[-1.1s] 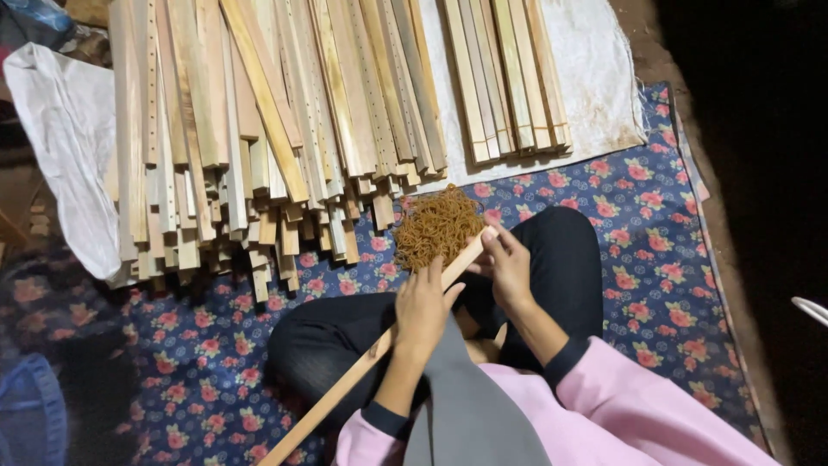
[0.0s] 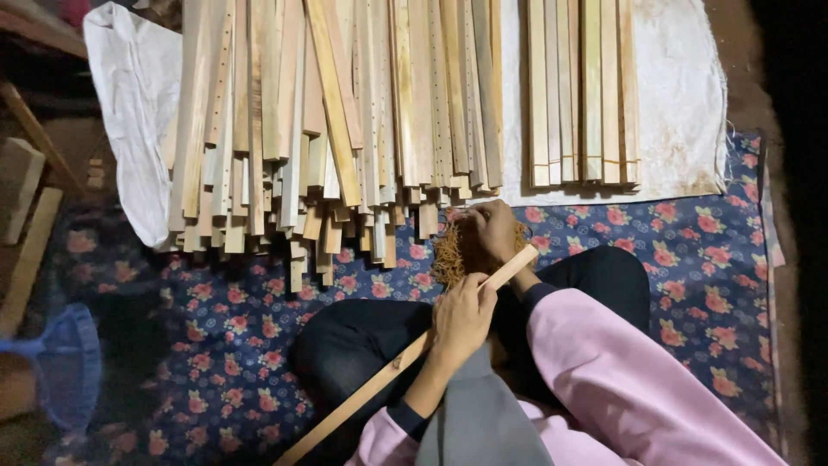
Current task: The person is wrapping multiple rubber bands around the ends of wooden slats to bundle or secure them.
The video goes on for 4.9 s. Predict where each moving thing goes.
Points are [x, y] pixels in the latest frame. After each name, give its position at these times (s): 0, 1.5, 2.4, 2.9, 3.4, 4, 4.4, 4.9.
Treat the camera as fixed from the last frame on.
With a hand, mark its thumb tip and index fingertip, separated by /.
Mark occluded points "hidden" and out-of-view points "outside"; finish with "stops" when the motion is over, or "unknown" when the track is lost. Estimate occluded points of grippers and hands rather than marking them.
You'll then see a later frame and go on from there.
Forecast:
wooden slat with a dark knot: [395, 365] [387, 386] [406, 398] [296, 233] [513, 142] [588, 87] [603, 27] [613, 22]
tan rubber band: hidden [506, 290] [525, 298] hidden hidden hidden hidden hidden
left hand: [492, 287]/[487, 283] [485, 296]/[484, 294] [514, 322]/[510, 309] [512, 316]/[483, 327] [567, 300]/[530, 262] [577, 241]/[565, 221] [581, 158]/[563, 137] [584, 141]/[568, 125]
right hand: [471, 214]/[472, 211] [510, 286]/[510, 297] [541, 289]/[542, 259] [523, 349]/[499, 331] [555, 302]/[540, 306] [552, 269]/[576, 243] [579, 165]/[596, 146] [582, 149]/[601, 126]

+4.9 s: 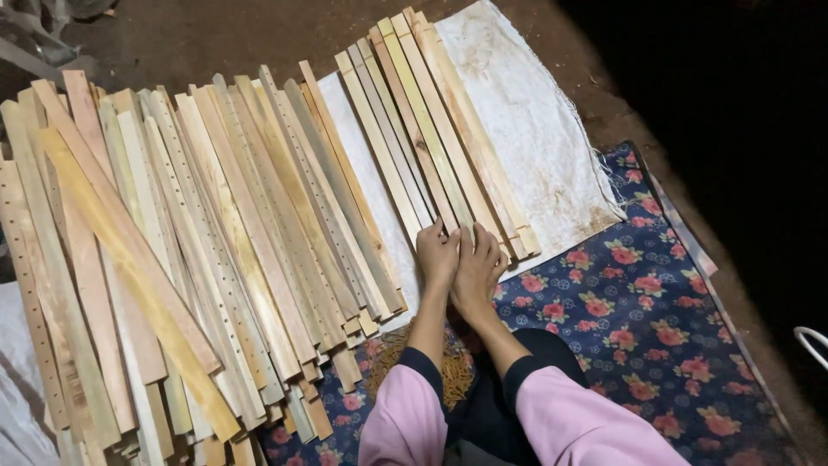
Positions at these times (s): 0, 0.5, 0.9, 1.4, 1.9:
wooden slat with a dark knot: [418, 135] [384, 152] stops
yellowish wooden slat: [137, 278] [137, 278] [137, 278] [137, 278] [83, 240]
left hand: [457, 233]/[438, 217] [442, 271]/[424, 254] [365, 381]/[363, 367] [263, 443]/[254, 426] [206, 433]/[197, 418]
right hand: [451, 253]/[459, 226] [440, 265]/[449, 234] [345, 326]/[342, 318] [187, 381]/[209, 335] [168, 381]/[186, 331]

